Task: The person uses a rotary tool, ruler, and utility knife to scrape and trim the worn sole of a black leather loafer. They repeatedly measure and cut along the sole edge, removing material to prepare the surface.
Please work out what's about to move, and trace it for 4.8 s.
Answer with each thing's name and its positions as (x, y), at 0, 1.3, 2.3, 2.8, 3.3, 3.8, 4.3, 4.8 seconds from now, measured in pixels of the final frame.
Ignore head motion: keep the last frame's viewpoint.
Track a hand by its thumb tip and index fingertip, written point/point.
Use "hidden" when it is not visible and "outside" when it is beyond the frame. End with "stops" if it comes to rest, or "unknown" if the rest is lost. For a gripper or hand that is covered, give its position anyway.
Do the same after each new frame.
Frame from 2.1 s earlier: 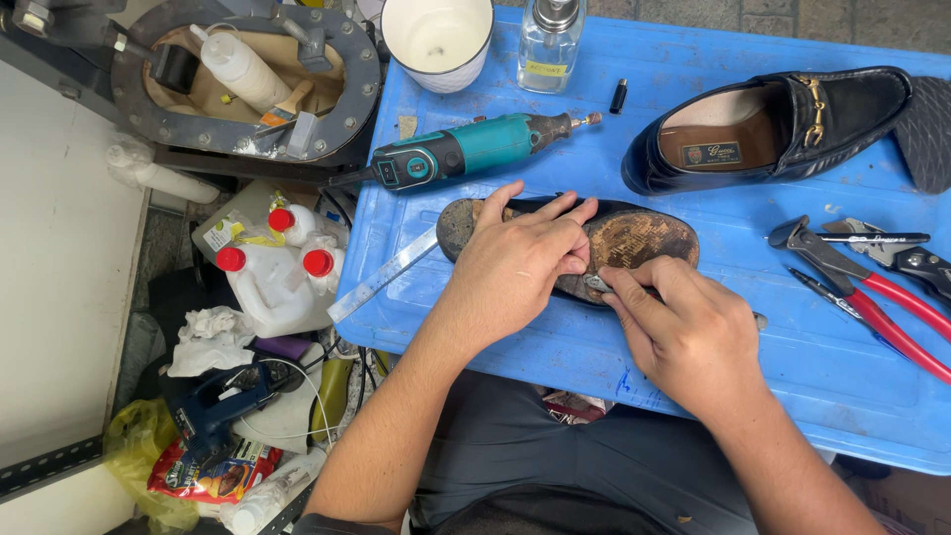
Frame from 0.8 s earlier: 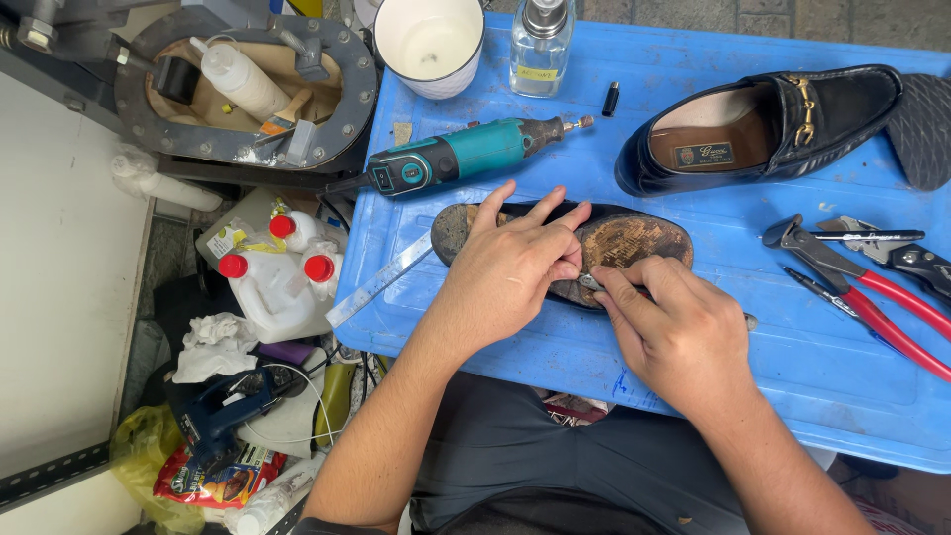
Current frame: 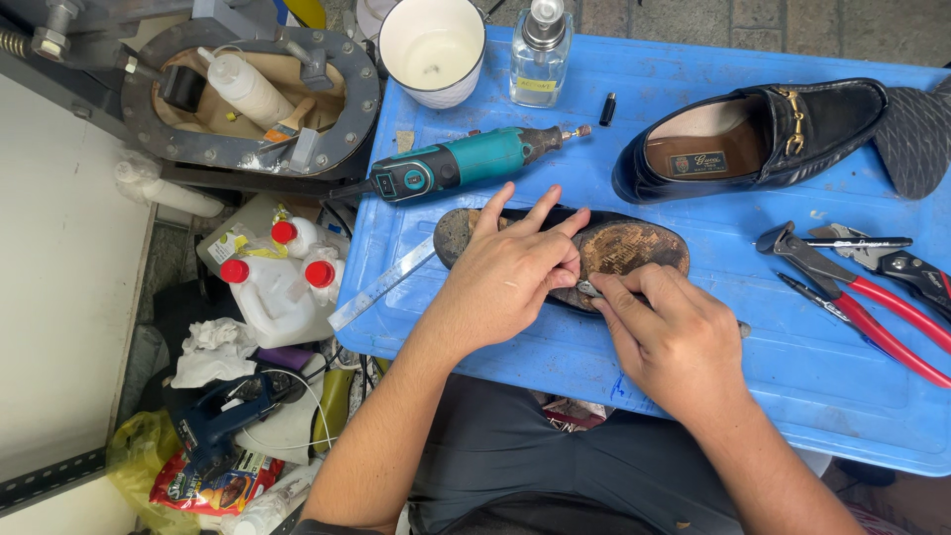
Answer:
slim gray and red snap-off knife: (661, 308) (667, 291) (654, 307) (654, 307) (654, 307) (669, 304) (670, 284) (675, 290)
left hand: (572, 273)/(560, 272) (572, 274)/(560, 273) (584, 315)/(575, 306) (594, 293)/(583, 280) (558, 305)/(539, 279) (563, 319)/(565, 216) (566, 317)/(567, 215) (571, 315)/(565, 214)
right hand: (599, 303)/(595, 277) (616, 308)/(607, 277) (600, 326)/(617, 228) (601, 326)/(616, 228) (598, 330)/(618, 227) (616, 314)/(650, 255) (613, 295)/(618, 268) (605, 292)/(608, 263)

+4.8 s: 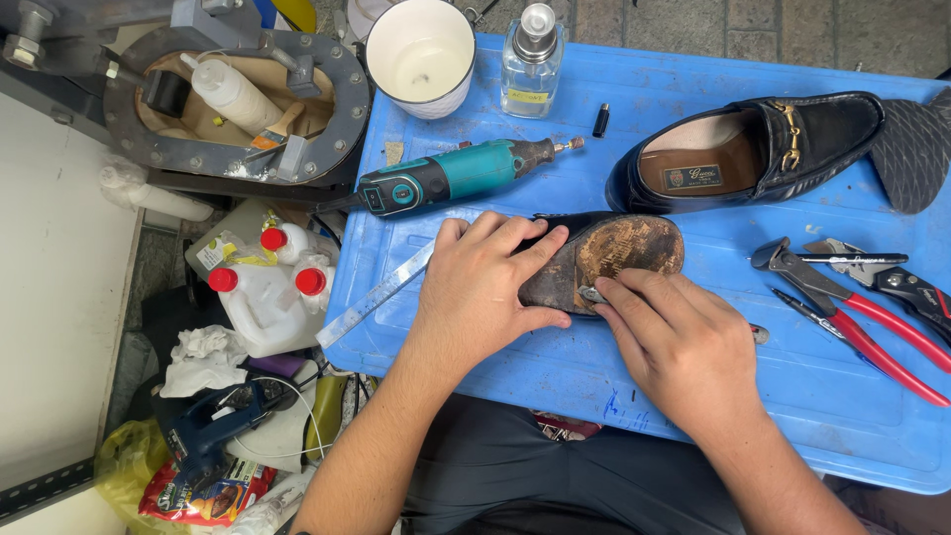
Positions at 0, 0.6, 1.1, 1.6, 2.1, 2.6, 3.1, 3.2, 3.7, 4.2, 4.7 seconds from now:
black loafer with worn brown sole: (560, 265) (561, 266) (564, 265) (562, 267) (563, 266) (564, 277) (547, 284) (535, 288) (542, 286) (550, 283) (550, 281)
slim gray and red snap-off knife: (672, 314) (672, 312) (675, 312) (675, 311) (677, 301) (674, 351) (639, 361) (643, 369) (632, 362) (634, 348) (631, 348)
left hand: (566, 333)/(560, 231) (567, 334)/(563, 233) (568, 332)/(565, 231) (568, 332)/(562, 232) (569, 333)/(563, 233) (579, 334)/(548, 240) (559, 350)/(516, 258) (551, 348)/(499, 258) (562, 342)/(509, 236) (574, 336)/(516, 233) (572, 335)/(516, 229)
right hand: (600, 311)/(604, 283) (602, 317)/(604, 288) (606, 314)/(606, 287) (608, 319)/(603, 291) (613, 318)/(602, 291) (641, 345)/(650, 306) (634, 367)/(625, 318) (640, 371)/(629, 324) (626, 360)/(616, 324) (602, 339)/(606, 302) (595, 339)/(600, 309)

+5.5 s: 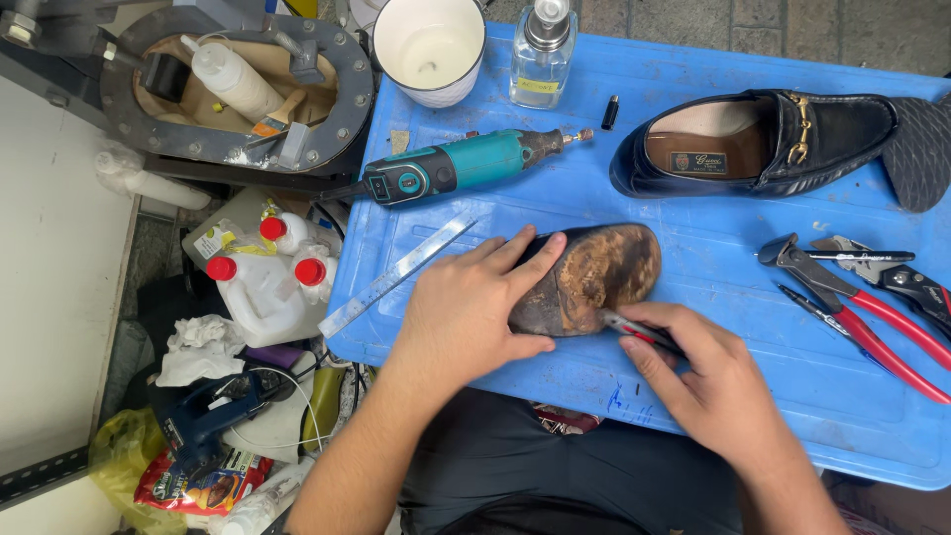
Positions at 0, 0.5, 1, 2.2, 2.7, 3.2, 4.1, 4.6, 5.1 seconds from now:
black loafer with worn brown sole: (550, 287) (552, 284) (562, 278) (560, 279) (564, 275) (536, 273) (547, 264) stops
slim gray and red snap-off knife: (672, 345) (702, 310) (671, 347) (663, 346) (685, 346) (686, 344) (625, 365) stops
left hand: (546, 353)/(560, 235) (537, 343)/(579, 259) (542, 344)/(582, 230) (535, 345)/(585, 237) (561, 340)/(572, 222) (546, 331)/(514, 220) (567, 329)/(540, 209) (570, 328)/(543, 208) (566, 332)/(550, 207)
right hand: (630, 346)/(632, 307) (706, 317)/(713, 259) (635, 336)/(625, 308) (622, 337)/(611, 320) (656, 336)/(640, 314) (683, 336)/(678, 301) (614, 352)/(604, 320) (611, 345)/(597, 326) (619, 349)/(604, 323)

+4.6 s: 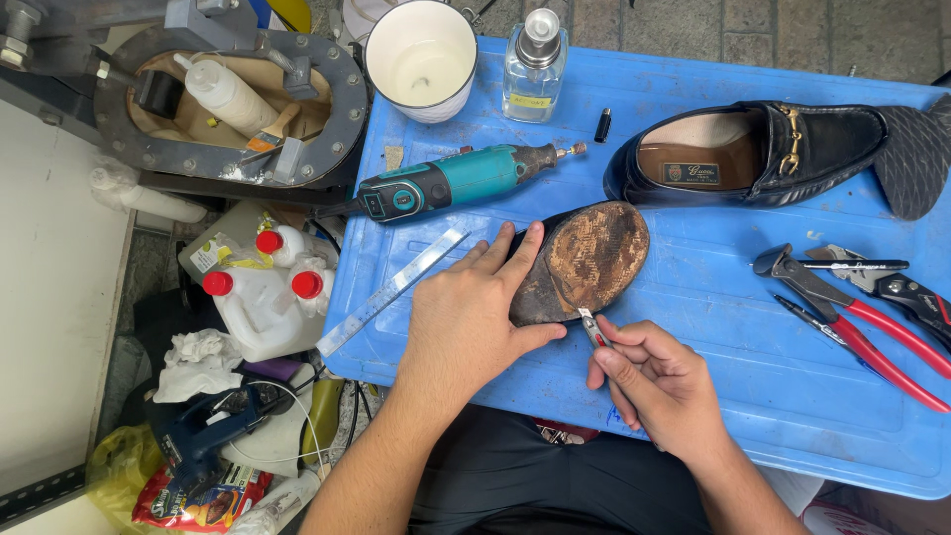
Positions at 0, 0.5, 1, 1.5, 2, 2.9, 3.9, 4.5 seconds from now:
black loafer with worn brown sole: (545, 275) (548, 277) (554, 293) (557, 303) (556, 302) (558, 306) (557, 306) (559, 297)
slim gray and red snap-off knife: (618, 374) (622, 371) (667, 352) (712, 369) (660, 372) (664, 371) (669, 373) (691, 400)
left hand: (566, 341)/(537, 222) (562, 346)/(544, 221) (548, 362)/(569, 246) (534, 367)/(581, 259) (524, 369)/(585, 270) (521, 368)/(587, 273) (525, 366)/(589, 273) (549, 360)/(565, 245)
right hand: (607, 357)/(593, 337) (616, 361)/(600, 334) (673, 338)/(653, 310) (677, 362)/(654, 329) (615, 366)/(602, 338) (616, 369)/(598, 351) (620, 369)/(604, 347) (650, 383)/(638, 359)

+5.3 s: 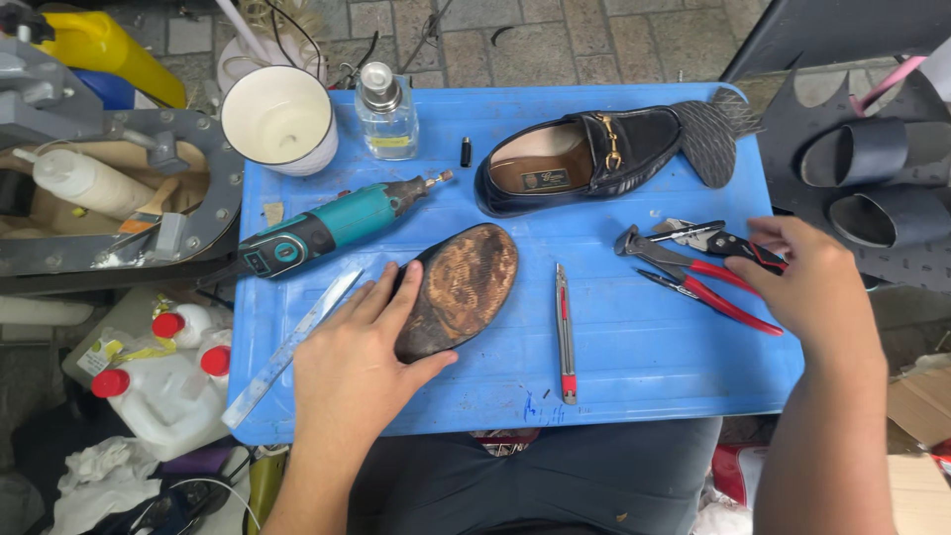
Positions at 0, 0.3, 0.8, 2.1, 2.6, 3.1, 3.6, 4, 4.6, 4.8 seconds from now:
black and silver folding utility knife: (724, 244) (744, 234) (610, 335) (505, 387) (496, 386) (493, 387) (490, 386) (486, 383) stops
left hand: (450, 362)/(414, 263) (451, 358)/(415, 257) (446, 360)/(420, 252) (437, 365)/(428, 252) (441, 363)/(429, 252) (441, 358)/(426, 246) stops
right hand: (733, 262)/(754, 220) (750, 256)/(760, 223) (632, 354)/(638, 309) (503, 382)/(497, 335) (492, 379)/(487, 332) (489, 384)/(490, 333) (485, 381)/(486, 331) (483, 377)/(489, 325) stops

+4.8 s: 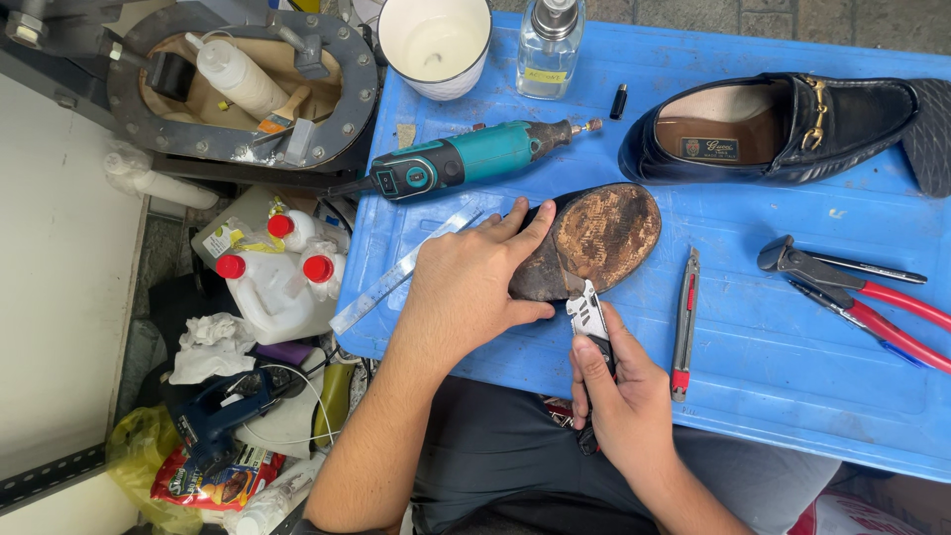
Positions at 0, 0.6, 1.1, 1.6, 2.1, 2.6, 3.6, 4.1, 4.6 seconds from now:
black and silver folding utility knife: (590, 357) (592, 359) (596, 363) (620, 362) (637, 365) (636, 365) (641, 370) (638, 367) (630, 365)
left hand: (548, 319)/(553, 200) (551, 319)/(557, 200) (549, 321)/(554, 202) (549, 321)/(557, 201) (542, 333)/(569, 217) stops
right hand: (580, 350)/(591, 298) (582, 349)/(589, 298) (588, 353)/(588, 302) (620, 349)/(606, 305) (618, 333)/(596, 334) (612, 334)/(595, 338) (613, 339)/(604, 358) (619, 333)/(601, 339) (605, 337)/(593, 345)

